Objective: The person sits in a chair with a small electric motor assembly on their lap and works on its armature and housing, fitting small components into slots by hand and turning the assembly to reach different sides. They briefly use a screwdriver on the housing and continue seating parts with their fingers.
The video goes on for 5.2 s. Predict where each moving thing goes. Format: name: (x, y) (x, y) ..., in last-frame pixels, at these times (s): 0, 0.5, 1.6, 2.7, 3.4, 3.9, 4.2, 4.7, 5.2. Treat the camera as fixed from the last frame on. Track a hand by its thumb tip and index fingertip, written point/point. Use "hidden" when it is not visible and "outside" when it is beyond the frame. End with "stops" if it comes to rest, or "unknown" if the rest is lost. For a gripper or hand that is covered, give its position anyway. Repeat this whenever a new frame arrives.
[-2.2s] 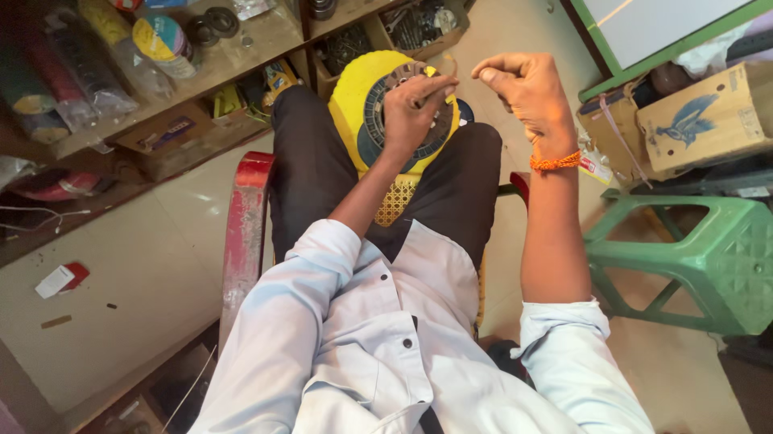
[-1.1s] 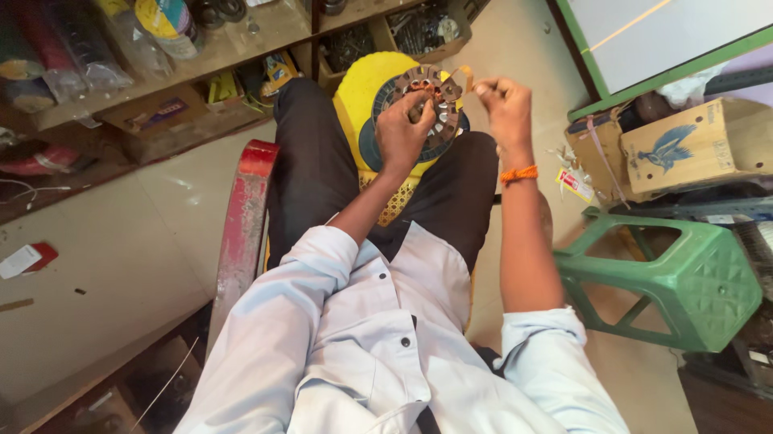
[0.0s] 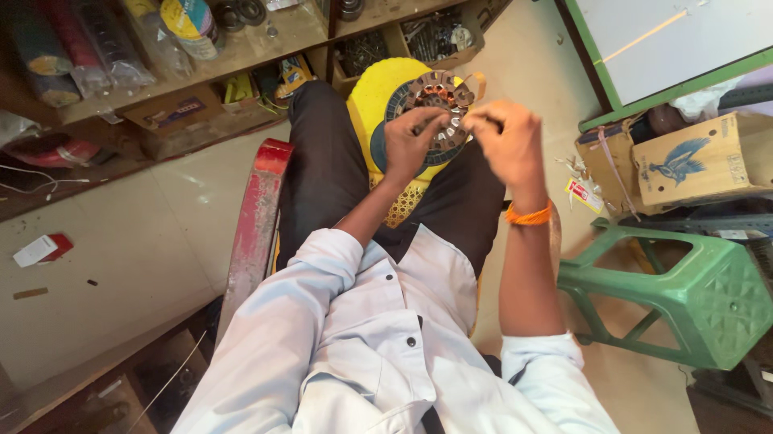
left hand: (443, 119)/(442, 110) (442, 100)/(439, 94) (476, 132)/(480, 103) (456, 115)/(455, 106) (435, 104)/(434, 98) (440, 100)/(436, 98) (441, 102)/(438, 91) (448, 132)/(461, 99) (450, 127)/(455, 108)
right hand: (474, 118)/(470, 116) (486, 92)/(484, 89) (497, 120)/(493, 120) (487, 123)/(481, 133) (472, 64)/(472, 62) (474, 95)/(466, 95) (495, 119)/(490, 122) (453, 124)/(453, 116) (461, 121)/(457, 115)

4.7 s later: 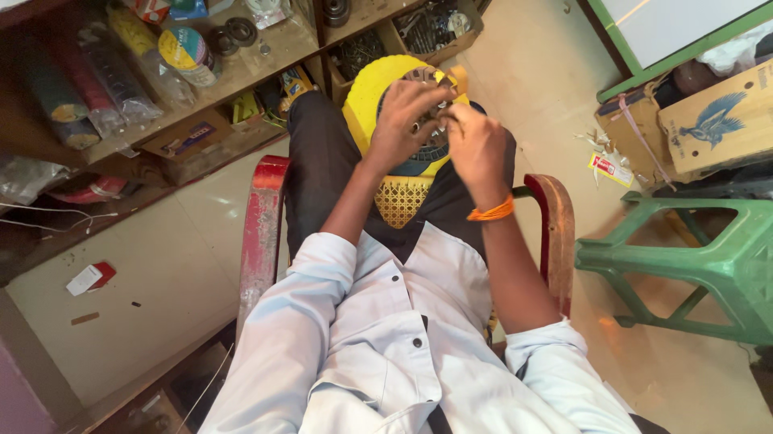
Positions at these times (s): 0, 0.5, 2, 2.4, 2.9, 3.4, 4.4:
left hand: (442, 126)/(449, 91) (443, 121)/(445, 101) (433, 97)/(430, 90) (430, 97)/(427, 91) (445, 111)/(443, 95) (431, 99)/(431, 82) (404, 99)/(402, 88)
right hand: (446, 118)/(445, 110) (453, 113)/(448, 109) (475, 74)/(469, 68) (467, 88)/(460, 88) (497, 100)/(491, 99) (460, 112)/(459, 106) (459, 151)/(451, 150)

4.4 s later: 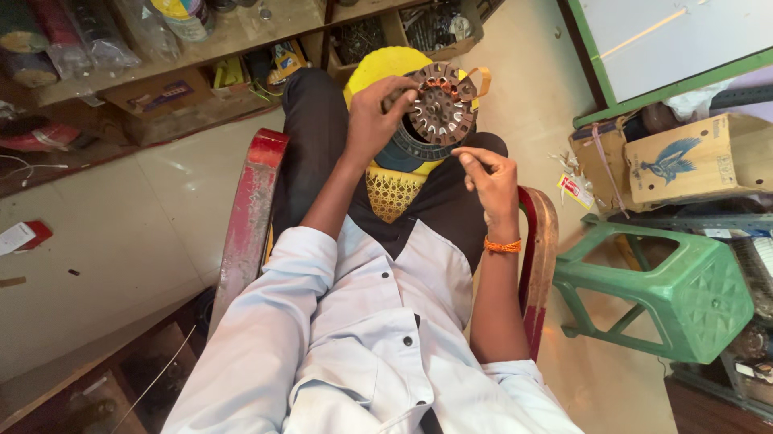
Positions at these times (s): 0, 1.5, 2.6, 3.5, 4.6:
round slotted metal motor stator with shaft: (441, 104) (428, 101) (411, 99) stops
left hand: (415, 93)/(415, 81) (425, 101)/(419, 69) (366, 56)/(376, 76) (391, 66)/(393, 67) (380, 54)/(382, 54)
right hand: (461, 154)/(453, 152) (469, 133)/(450, 133) (442, 102)/(428, 117) (424, 99)/(428, 90) (438, 132)/(434, 130)

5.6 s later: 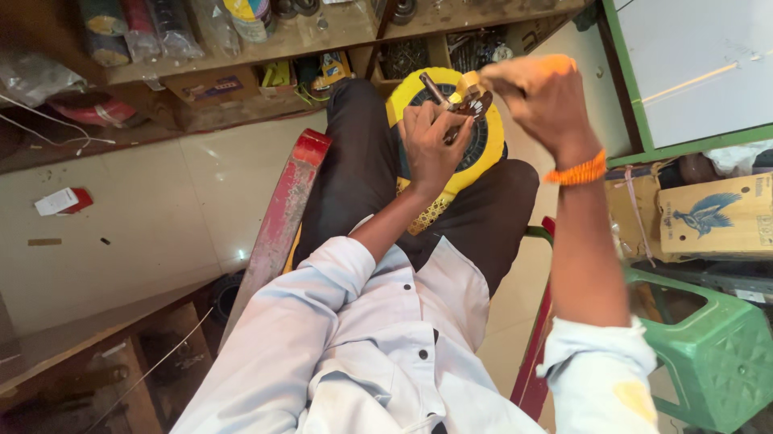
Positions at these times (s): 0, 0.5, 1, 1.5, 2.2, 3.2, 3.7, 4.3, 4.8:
round slotted metal motor stator with shaft: (464, 107) (463, 109) (461, 112) (457, 114) (458, 116) (463, 122) (475, 118) stops
left hand: (472, 123)/(463, 123) (464, 122)/(452, 127) (460, 124)/(444, 63) (457, 123)/(450, 93) (443, 143)/(447, 103) (470, 135)/(467, 132) (473, 118)/(467, 119) (484, 110)/(488, 80) (483, 105)/(487, 88)
right hand: (494, 80)/(491, 74) (461, 47)/(456, 45) (449, 75)/(448, 62) (505, 85)/(505, 85) (471, 170)/(477, 165) (495, 97)/(497, 88) (492, 61)/(489, 53) (528, 79)/(526, 76) (519, 92)/(515, 92)

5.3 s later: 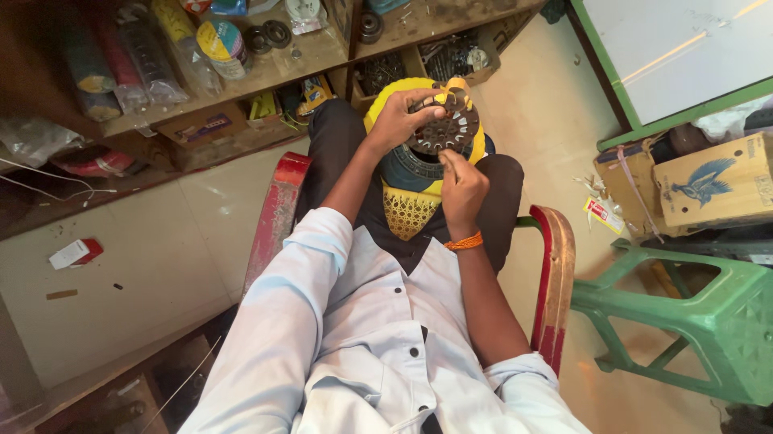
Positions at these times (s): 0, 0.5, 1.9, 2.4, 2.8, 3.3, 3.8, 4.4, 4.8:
green-handled screwdriver: hidden hidden hidden hidden (393, 195) (549, 186) (510, 109) stops
right hand: (444, 157)/(445, 151) (439, 174)/(438, 166) (451, 179)/(444, 182) (450, 185)/(439, 172) (412, 196)/(410, 178) (547, 177)/(576, 168) (492, 98)/(552, 57) (499, 106)/(541, 54) (503, 107)/(539, 55)

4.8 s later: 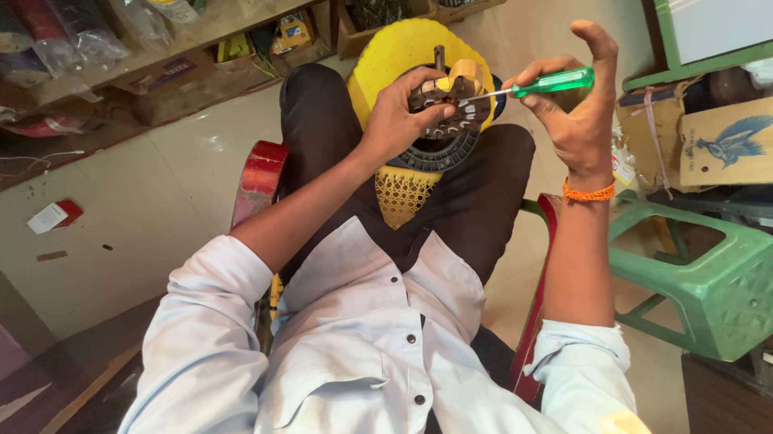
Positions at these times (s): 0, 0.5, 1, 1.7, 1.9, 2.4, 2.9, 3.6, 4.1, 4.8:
green-handled screwdriver: (534, 87) (522, 77) (504, 78) (490, 89) (501, 69) (505, 75) (605, 46) outside outside hidden
left hand: (452, 111)/(447, 83) (451, 111)/(446, 84) (457, 116)/(449, 88) (457, 116)/(446, 93) (455, 116)/(443, 90) (452, 117)/(443, 91) (452, 115)/(451, 68) (416, 61)/(438, 80) (367, 25)/(398, 50) (363, 31)/(364, 37)
right hand: (519, 93)/(575, 32) (509, 96)/(544, 25) (485, 81)/(512, 67) (470, 78)/(492, 68) (478, 72)/(498, 51) (489, 84)/(504, 53) (569, 53)/(596, 18) outside (529, 146)/(530, 148) (527, 180)/(532, 174)

